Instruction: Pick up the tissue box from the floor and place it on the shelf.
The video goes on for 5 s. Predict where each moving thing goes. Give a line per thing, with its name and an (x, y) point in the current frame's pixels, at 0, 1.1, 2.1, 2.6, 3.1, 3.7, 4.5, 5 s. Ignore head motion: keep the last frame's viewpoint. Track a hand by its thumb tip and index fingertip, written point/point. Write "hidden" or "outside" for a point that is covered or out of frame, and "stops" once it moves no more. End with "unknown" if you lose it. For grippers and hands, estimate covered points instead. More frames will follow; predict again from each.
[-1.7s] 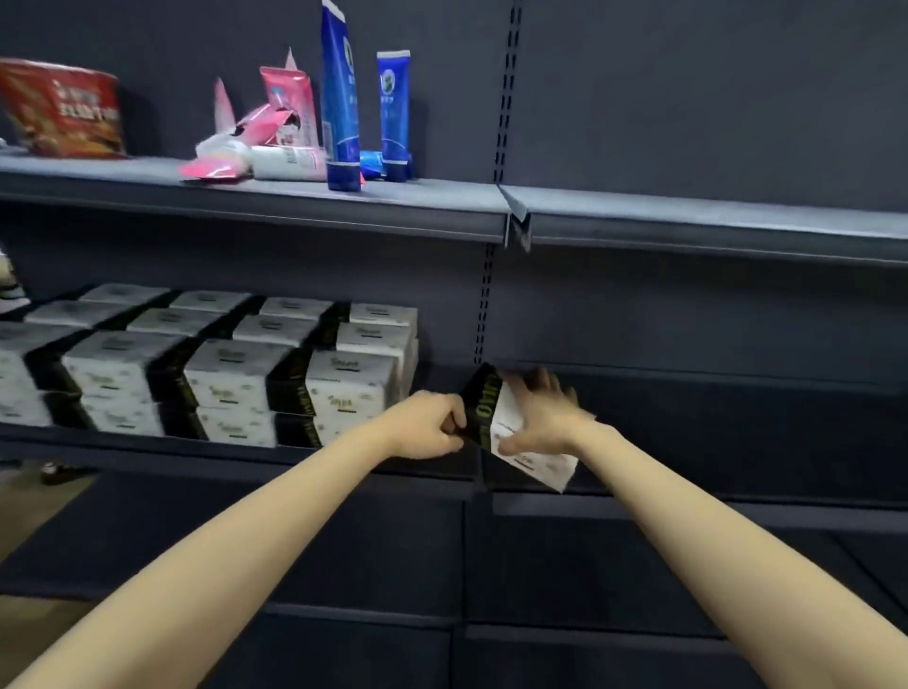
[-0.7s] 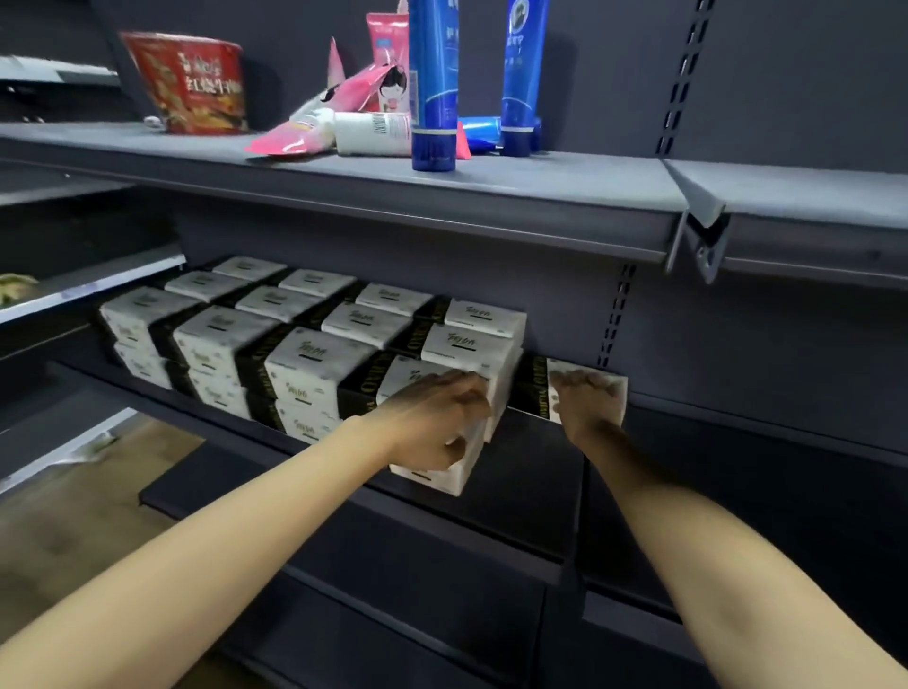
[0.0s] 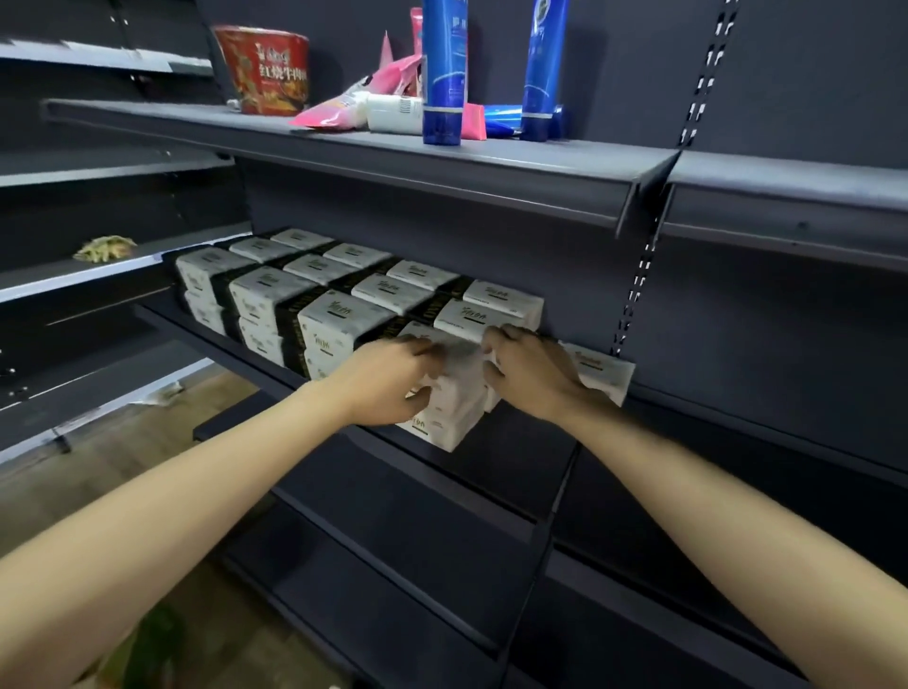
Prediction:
white and black tissue pack: hidden outside outside (192, 636) (201, 537) (378, 545) (577, 480) (562, 406)
left hand: (429, 387)/(437, 372) outside outside (181, 633)/(192, 644) (177, 579)/(179, 544) (324, 604)/(338, 475) (496, 466)/(508, 434) (459, 444)/(481, 427)
right hand: (487, 354)/(486, 340) outside outside (214, 685)/(195, 645) (208, 536)/(231, 511) (359, 509)/(376, 500) (568, 488)/(577, 427) (544, 416)/(555, 385)

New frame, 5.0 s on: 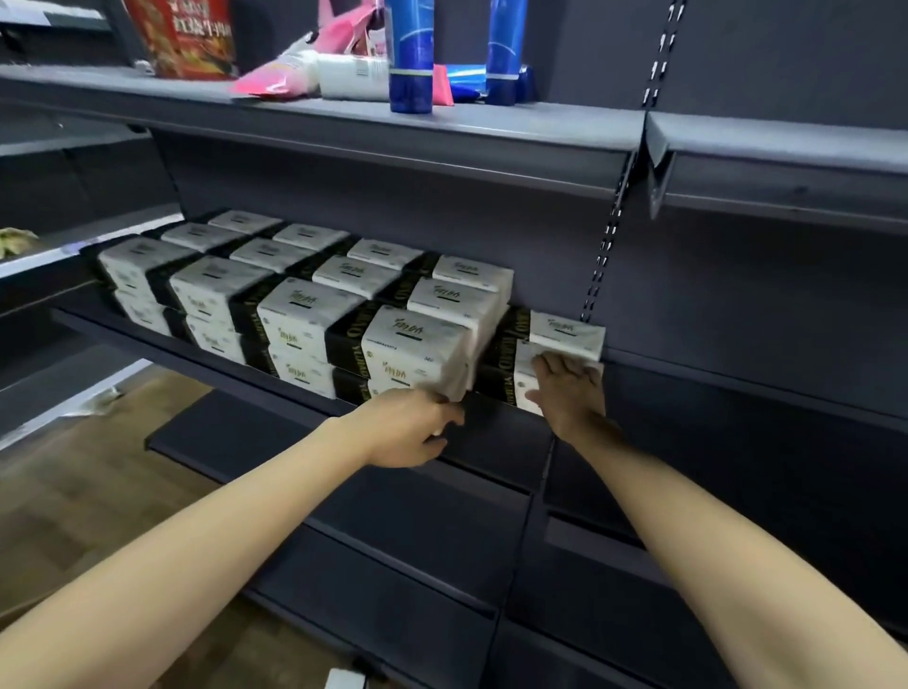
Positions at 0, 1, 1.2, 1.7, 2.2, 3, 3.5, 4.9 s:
white and black tissue pack: (345, 680) (345, 680) (345, 680) (345, 680) (345, 680) outside (103, 640) (130, 447)
left hand: (450, 427)/(469, 407) (294, 560)/(303, 531) (229, 601)/(242, 565) outside outside outside (57, 665)/(53, 670) (68, 463)/(120, 420)
right hand: (526, 389)/(534, 357) (344, 543)/(339, 514) (291, 573)/(290, 544) (296, 687)/(298, 660) outside outside (173, 629)/(160, 627) (141, 487)/(210, 427)

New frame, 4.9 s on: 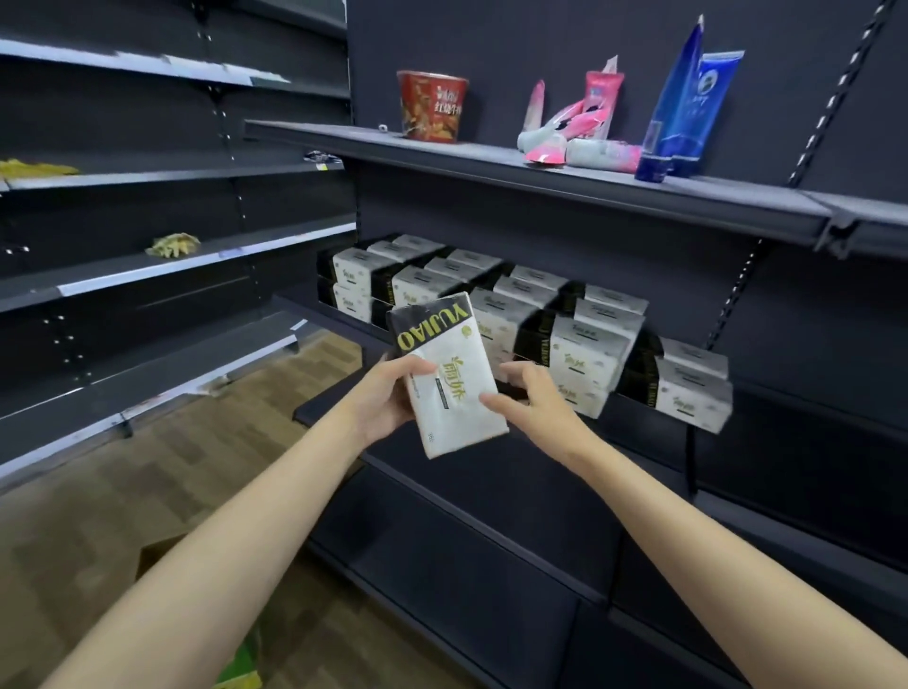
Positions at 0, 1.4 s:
white and black tissue pack: (448, 374) (715, 378)
left hand: (444, 370)/(455, 353) (656, 376)/(658, 373)
right hand: (479, 392)/(494, 369) (713, 404)/(724, 358)

